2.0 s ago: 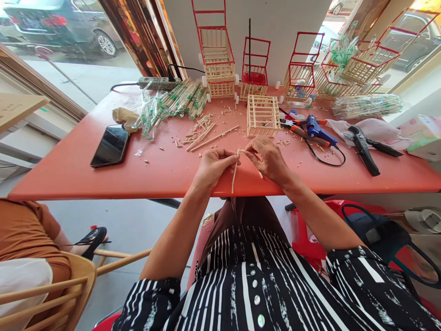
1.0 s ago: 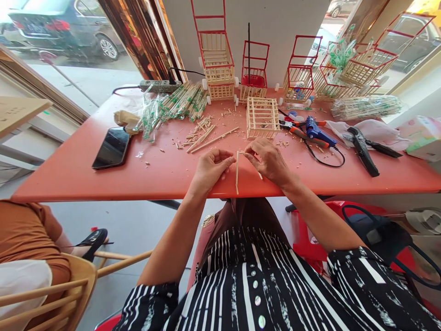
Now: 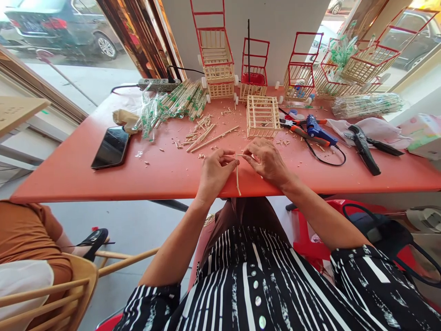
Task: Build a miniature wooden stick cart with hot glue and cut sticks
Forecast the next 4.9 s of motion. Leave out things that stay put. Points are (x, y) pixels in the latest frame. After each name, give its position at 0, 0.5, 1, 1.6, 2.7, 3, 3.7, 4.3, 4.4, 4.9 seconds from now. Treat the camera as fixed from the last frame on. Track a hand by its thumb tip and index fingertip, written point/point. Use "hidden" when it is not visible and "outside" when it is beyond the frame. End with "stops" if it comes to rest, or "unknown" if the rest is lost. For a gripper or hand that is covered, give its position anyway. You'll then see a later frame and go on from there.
left hand: (238, 162)/(236, 154) (237, 162)/(237, 155) (238, 163)/(237, 156) (238, 163)/(237, 157) (237, 164)/(237, 158) (237, 165)/(237, 158) (237, 165)/(237, 158) (236, 165)/(237, 159) (236, 165)/(236, 157) (229, 166)/(234, 161)

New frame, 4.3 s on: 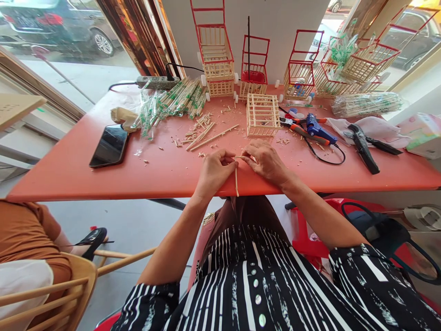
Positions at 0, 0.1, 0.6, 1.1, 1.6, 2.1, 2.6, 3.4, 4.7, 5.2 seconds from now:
bent wooden stick: hidden hidden hidden hidden (256, 163) (258, 162) (258, 162) (260, 166) (271, 166) (270, 169)
left hand: (236, 164)/(236, 157) (236, 164)/(236, 156) (229, 165)/(234, 160) (229, 173)/(240, 174) (225, 163)/(232, 164) (223, 150)/(229, 152) (224, 152)/(229, 153) (251, 154)/(256, 154) (236, 163)/(232, 170) (231, 162)/(232, 168)
right hand: (241, 157)/(242, 161) (241, 157)/(242, 161) (243, 157)/(243, 159) (244, 157)/(244, 159) (254, 146)/(253, 150) (257, 160)/(263, 167) (261, 161)/(264, 169) (249, 160)/(265, 169) (260, 153)/(266, 155) (244, 158)/(246, 160)

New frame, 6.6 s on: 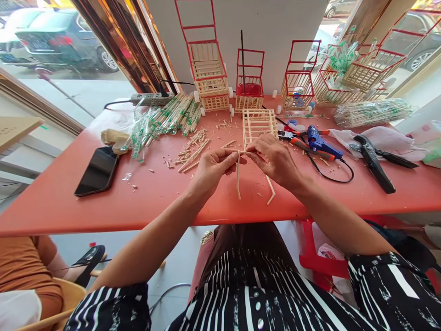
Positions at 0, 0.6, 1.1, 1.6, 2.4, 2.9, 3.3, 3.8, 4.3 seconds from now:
left hand: (246, 152)/(244, 155) (247, 157)/(244, 163) (242, 162)/(241, 160) (238, 160)/(239, 160) (226, 154)/(212, 155) (230, 154)/(217, 155) (234, 158)/(228, 153) (244, 163)/(240, 158) (244, 159)/(241, 161)

